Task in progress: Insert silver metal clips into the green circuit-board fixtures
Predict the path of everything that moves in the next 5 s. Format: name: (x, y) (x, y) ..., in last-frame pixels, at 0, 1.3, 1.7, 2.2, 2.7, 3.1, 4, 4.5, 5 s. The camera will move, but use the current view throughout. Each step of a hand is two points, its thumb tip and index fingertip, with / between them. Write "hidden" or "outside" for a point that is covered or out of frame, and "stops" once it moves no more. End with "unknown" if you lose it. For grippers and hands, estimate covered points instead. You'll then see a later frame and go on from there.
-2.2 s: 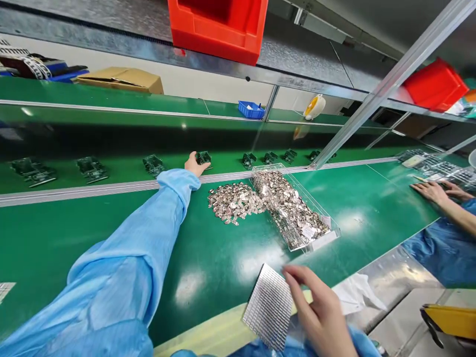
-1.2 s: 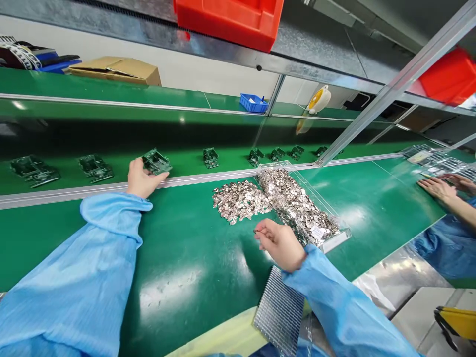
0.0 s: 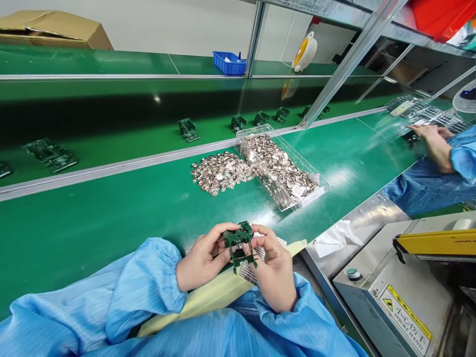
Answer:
green plastic fixture: (240, 244) (263, 277) (282, 295) (282, 248) (281, 248) (284, 249) (284, 249) (283, 251) (282, 254)
left hand: (236, 252)/(239, 230) (256, 277)/(261, 257) (272, 292)/(284, 274) (277, 252)/(277, 233) (273, 252)/(278, 235) (273, 252)/(280, 236) (270, 252)/(279, 236) (272, 252)/(279, 236) (272, 259)/(278, 238)
right hand: (246, 244)/(246, 251) (268, 280)/(276, 280) (285, 295)/(296, 302) (279, 291)/(267, 295) (275, 293)/(260, 297) (273, 292)/(261, 298) (270, 293)/(261, 301) (261, 288)/(262, 302) (304, 284)/(300, 277)

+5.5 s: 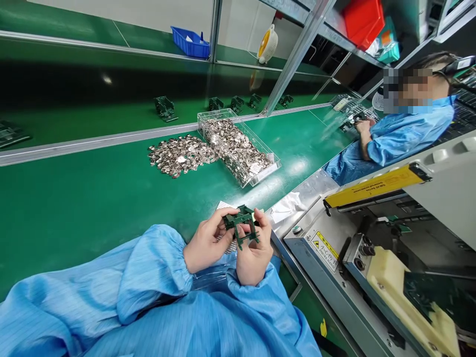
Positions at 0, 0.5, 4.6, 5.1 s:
left hand: (235, 231)/(238, 214) (234, 233)/(239, 215) (69, 145)/outside unknown
right hand: (240, 226)/(238, 228) (243, 230)/(252, 223) (208, 163)/(210, 161) (208, 169)/(208, 165)

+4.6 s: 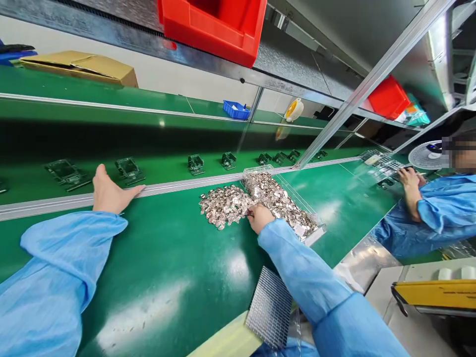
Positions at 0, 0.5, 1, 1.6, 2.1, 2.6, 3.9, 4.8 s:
green plastic fixture: (129, 171) (129, 171) (178, 194) (315, 343) (308, 337) (302, 340) (290, 309) (288, 306)
right hand: (248, 217)/(248, 215) (245, 222)/(246, 217) (289, 245)/(278, 245) (333, 352)/(339, 344) (307, 332)/(321, 335) (302, 336)/(309, 333) outside (275, 345)/(272, 352)

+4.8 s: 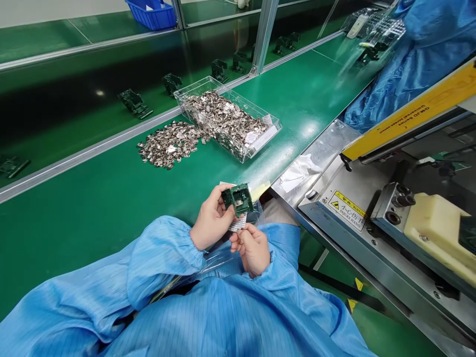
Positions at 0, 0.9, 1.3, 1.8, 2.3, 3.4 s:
green plastic fixture: (239, 199) (237, 197) (234, 197) (235, 199) (239, 203) outside
left hand: (239, 206)/(235, 189) (241, 205)/(232, 188) (239, 203)/(230, 188) (236, 206)/(231, 189) (234, 209)/(235, 193) outside
right hand: (235, 228)/(236, 232) (257, 232)/(249, 235) (268, 234)/(264, 224) (258, 216)/(259, 214) (240, 205)/(239, 207) outside

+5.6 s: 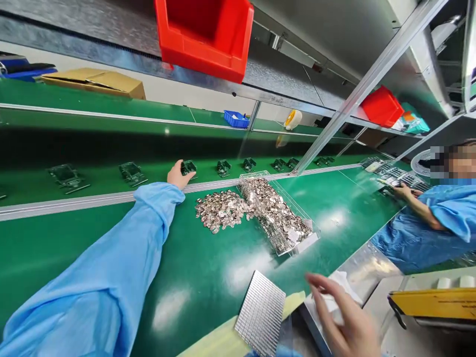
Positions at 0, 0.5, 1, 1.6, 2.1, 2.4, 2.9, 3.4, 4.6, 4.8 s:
green plastic fixture: (188, 168) (200, 169) stops
green plastic fixture: (132, 174) (132, 174) (132, 171) (273, 315) (279, 333) (273, 330) (275, 339) outside (286, 301) (286, 301)
left hand: (196, 171)/(184, 161) (143, 184)/(106, 167) (145, 184)/(128, 168) (270, 325)/(267, 288) (273, 346)/(275, 310) (265, 334)/(268, 308) (266, 339)/(268, 315) outside/(276, 331) (278, 304)/(277, 281) (275, 305)/(278, 283)

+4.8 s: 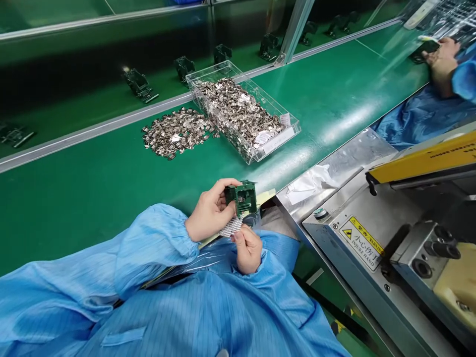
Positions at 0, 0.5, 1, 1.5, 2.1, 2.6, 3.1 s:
right hand: (237, 232)/(231, 245) (238, 235)/(230, 238) (232, 231)/(236, 239) (232, 234)/(238, 242) (235, 233)/(232, 239) (241, 238)/(234, 229) (266, 233)/(264, 230)

